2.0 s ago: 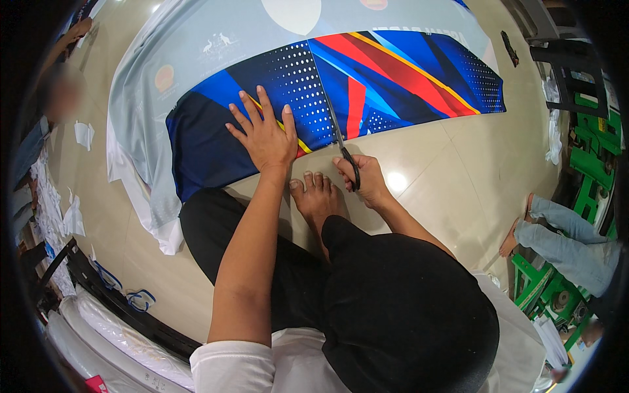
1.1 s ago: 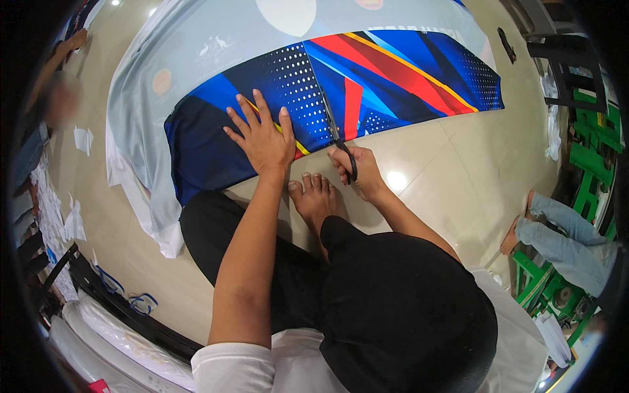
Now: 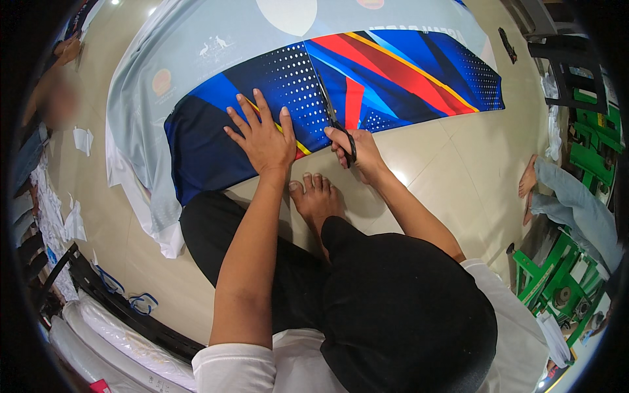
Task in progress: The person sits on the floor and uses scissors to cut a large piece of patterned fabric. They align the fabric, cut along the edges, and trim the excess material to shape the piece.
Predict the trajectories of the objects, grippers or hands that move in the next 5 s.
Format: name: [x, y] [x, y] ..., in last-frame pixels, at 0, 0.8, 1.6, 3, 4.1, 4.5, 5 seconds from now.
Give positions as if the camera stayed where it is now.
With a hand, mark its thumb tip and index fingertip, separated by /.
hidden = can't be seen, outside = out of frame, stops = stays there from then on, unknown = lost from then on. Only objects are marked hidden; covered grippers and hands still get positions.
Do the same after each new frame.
black-handled scissors: [332, 118] [331, 118] [327, 101] [323, 91] [320, 79] stops
right hand: [326, 131]/[336, 148] [324, 132]/[333, 145] [318, 114]/[329, 131] [314, 103]/[323, 117] [311, 90]/[323, 104] stops

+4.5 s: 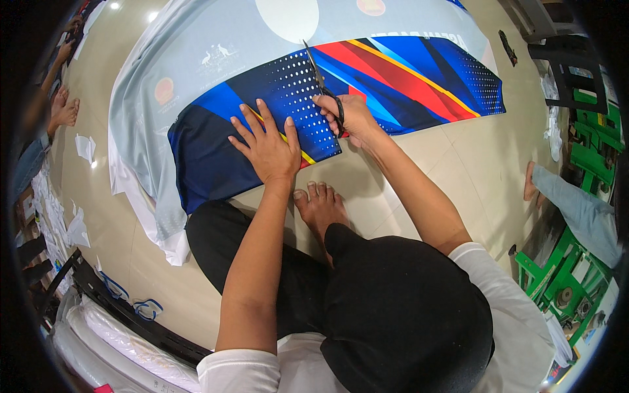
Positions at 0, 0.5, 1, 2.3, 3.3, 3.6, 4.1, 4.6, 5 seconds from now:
black-handled scissors: [322, 88] [322, 87] [379, 103] [435, 118] [367, 144] [353, 155] [341, 177] [416, 134] [438, 154]
large printed jersey fabric: [344, 69] [341, 66] [341, 54] [331, 63] [319, 70] [326, 85] [328, 83] [335, 81] [350, 100]
left hand: [289, 120]/[257, 102] [288, 121]/[257, 102] [267, 110]/[228, 82] [187, 155]/[156, 147] [308, 176]/[308, 161] [316, 150]/[302, 153] [305, 131]/[282, 88] [284, 110]/[247, 77] [311, 146]/[263, 117]
right hand: [314, 99]/[324, 112] [314, 97]/[324, 111] [369, 125]/[391, 121] [423, 131]/[448, 129] [351, 156]/[356, 164] [343, 165]/[340, 178] [335, 192]/[337, 205] [406, 149]/[432, 143] [427, 163]/[450, 156]

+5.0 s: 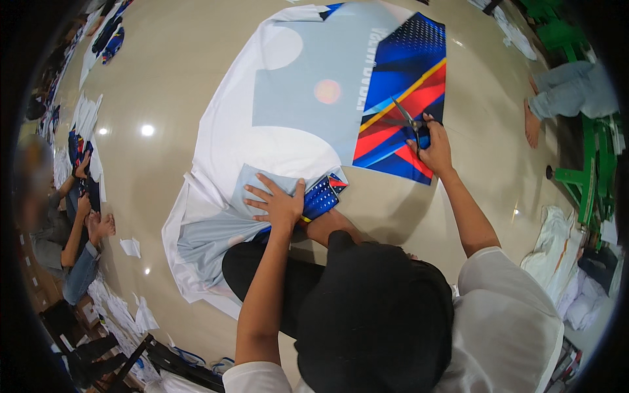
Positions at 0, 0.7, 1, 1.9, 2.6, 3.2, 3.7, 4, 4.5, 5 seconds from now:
black-handled scissors: [415, 127] [377, 213] [367, 207] [356, 196] [355, 194] [356, 192] [360, 192] [362, 189] [357, 177] [360, 174]
left hand: [303, 180]/[257, 176] [273, 163]/[245, 151] [287, 165]/[256, 147] [332, 180]/[299, 157] unknown
right hand: [411, 141]/[426, 122] [376, 226]/[383, 237] [366, 219]/[372, 232] [350, 206]/[357, 219] [349, 204]/[355, 216] [352, 206]/[362, 219] [360, 207]/[372, 217] [363, 204]/[373, 214] [359, 192]/[368, 202] [363, 192]/[377, 199]

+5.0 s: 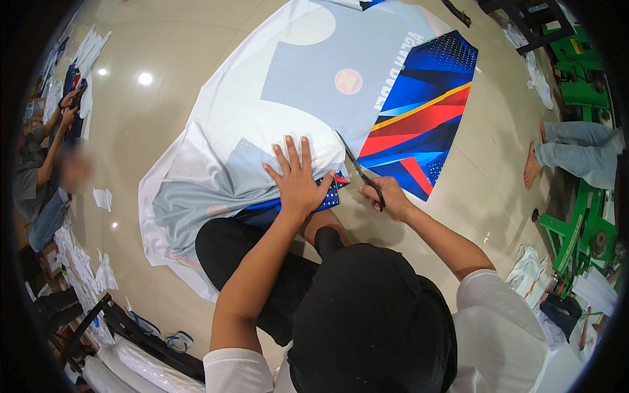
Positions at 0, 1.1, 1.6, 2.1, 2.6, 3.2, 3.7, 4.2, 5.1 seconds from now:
black-handled scissors: [359, 170] [358, 154] [361, 152] [354, 141] [353, 138] [343, 128] [342, 126] [330, 120] [314, 112]
right hand: [359, 188]/[370, 198] [362, 170]/[372, 178] [367, 170]/[378, 176] [361, 156]/[373, 163] [360, 155]/[372, 159] [352, 143]/[366, 148] [352, 143]/[367, 145] [337, 133]/[355, 136] [323, 125]/[345, 127]

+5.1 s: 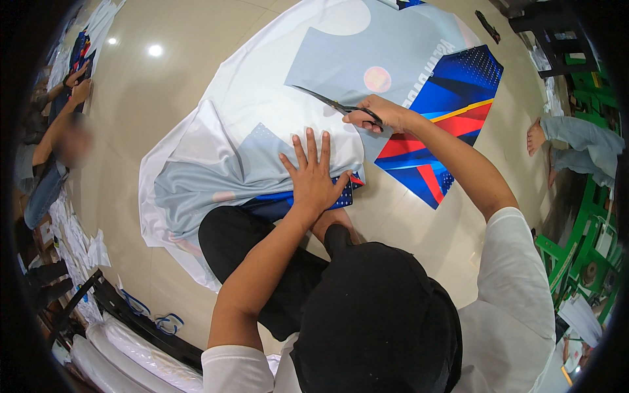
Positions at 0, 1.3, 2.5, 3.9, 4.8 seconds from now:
black-handled scissors: [338, 106] [325, 97] [292, 88] [234, 69] [461, 182]
large printed jersey fabric: hidden hidden [347, 72] hidden [385, 81]
right hand: [346, 121]/[367, 125] [334, 113]/[352, 115] [296, 102]/[320, 107] [232, 83]/[252, 82] [447, 187]/[455, 205]

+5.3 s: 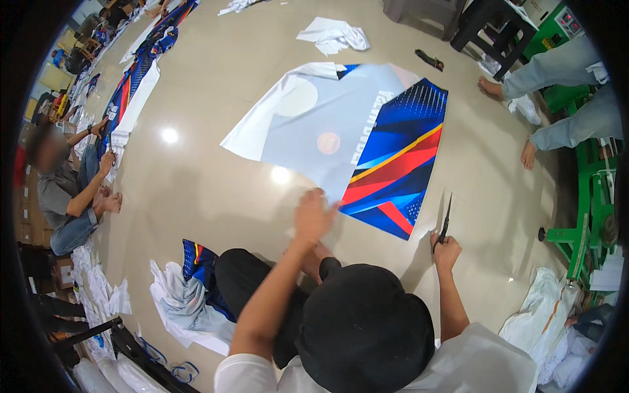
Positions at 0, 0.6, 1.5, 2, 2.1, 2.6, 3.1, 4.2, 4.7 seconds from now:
large printed jersey fabric: [344, 138] [314, 150] [270, 204] [261, 195] [262, 198] [256, 212] [263, 211] [213, 88] [258, 157]
left hand: [330, 202]/[314, 193] [221, 198]/[216, 195] [197, 320]/[186, 317] [258, 286]/[254, 281] [251, 297]/[247, 293] [248, 346]/[262, 354] [192, 329]/[194, 320] [44, 238]/[47, 224] [112, 268]/[112, 264]
right hand: [435, 232]/[442, 246] [428, 242]/[444, 248] [339, 212]/[339, 195] [322, 261]/[315, 251] [327, 262]/[319, 255] [281, 157]/[281, 147] [344, 151]/[348, 140] outside [379, 106]/[376, 103]

